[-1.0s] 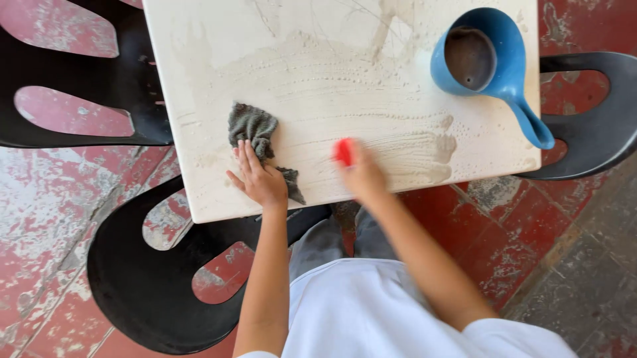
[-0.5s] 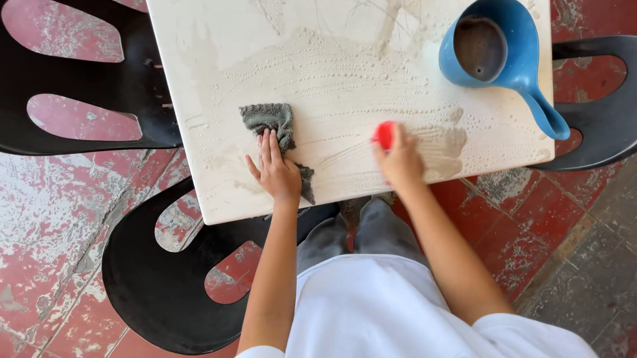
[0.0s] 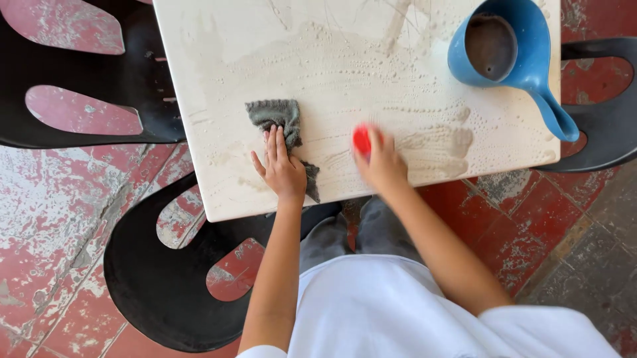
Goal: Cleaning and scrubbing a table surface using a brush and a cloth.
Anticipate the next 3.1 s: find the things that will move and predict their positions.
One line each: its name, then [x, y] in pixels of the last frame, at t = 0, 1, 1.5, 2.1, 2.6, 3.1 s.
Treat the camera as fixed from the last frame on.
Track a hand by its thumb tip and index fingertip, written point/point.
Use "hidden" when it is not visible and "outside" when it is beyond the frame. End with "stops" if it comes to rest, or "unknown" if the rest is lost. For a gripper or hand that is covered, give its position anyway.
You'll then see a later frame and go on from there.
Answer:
gray-green cloth: [281, 128] [281, 127] [318, 101] [490, 113] [353, 95] [308, 85]
red scrub brush: [363, 142] [352, 171] [483, 189] [553, 184] [503, 165] [387, 79]
left hand: [285, 156]/[277, 129] [286, 154]/[277, 125] [315, 125]/[316, 96] [485, 142]/[495, 117] [342, 123]/[336, 95] [308, 112]/[294, 85]
right hand: [354, 152]/[370, 126] [344, 181]/[358, 155] [471, 181]/[492, 165] [543, 185]/[555, 160] [493, 170]/[500, 144] [379, 93]/[393, 70]

